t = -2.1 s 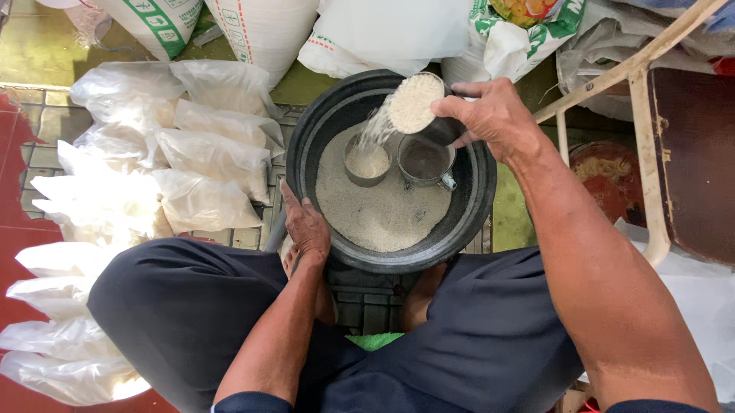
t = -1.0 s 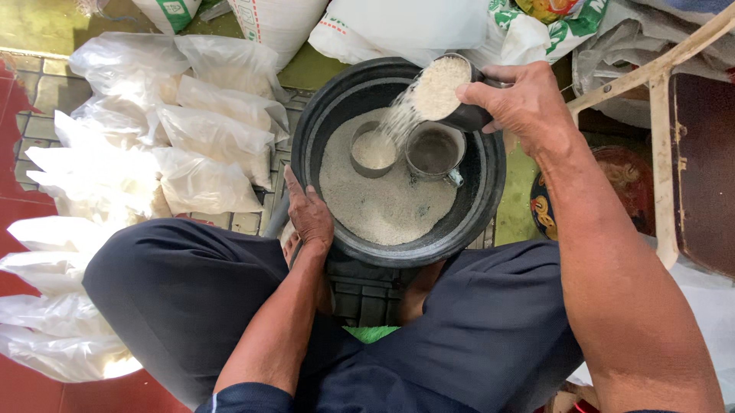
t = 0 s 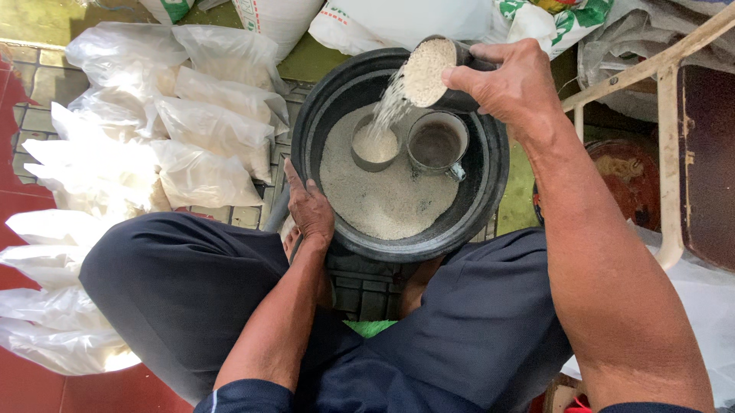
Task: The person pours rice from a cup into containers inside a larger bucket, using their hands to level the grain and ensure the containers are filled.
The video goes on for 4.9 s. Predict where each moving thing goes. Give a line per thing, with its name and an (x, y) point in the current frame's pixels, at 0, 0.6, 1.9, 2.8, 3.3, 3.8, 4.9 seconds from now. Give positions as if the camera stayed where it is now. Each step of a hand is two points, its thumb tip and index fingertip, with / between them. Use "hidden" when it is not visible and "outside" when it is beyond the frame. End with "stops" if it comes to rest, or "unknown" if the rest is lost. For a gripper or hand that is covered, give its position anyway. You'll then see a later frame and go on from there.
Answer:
dark metal rice scoop cup: (444, 75) (454, 68) (460, 57) (460, 50) (464, 46) (453, 45) (446, 42)
right hand: (446, 76)/(470, 50) (455, 74)/(481, 46) (456, 66)/(492, 61) (454, 65)/(482, 28) (458, 60)/(483, 26) (450, 57)/(480, 60) (444, 51)/(465, 44)

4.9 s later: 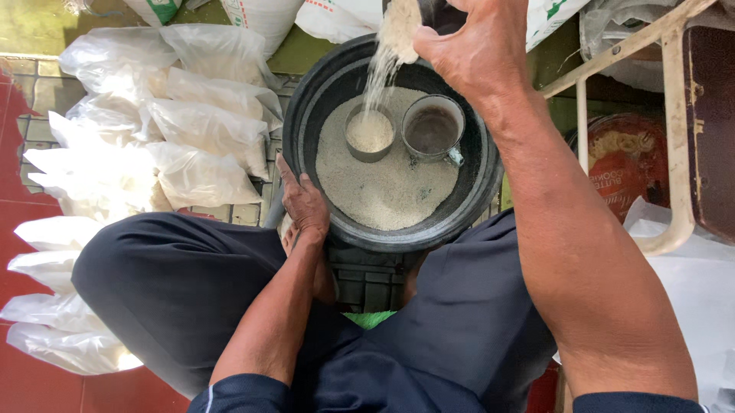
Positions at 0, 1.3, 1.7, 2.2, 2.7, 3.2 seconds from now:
right hand: (424, 28)/(446, 18) (434, 33)/(462, 30) (426, 35)/(452, 32) (426, 29)/(458, 29) (423, 27)/(465, 33) (427, 28)/(449, 18)

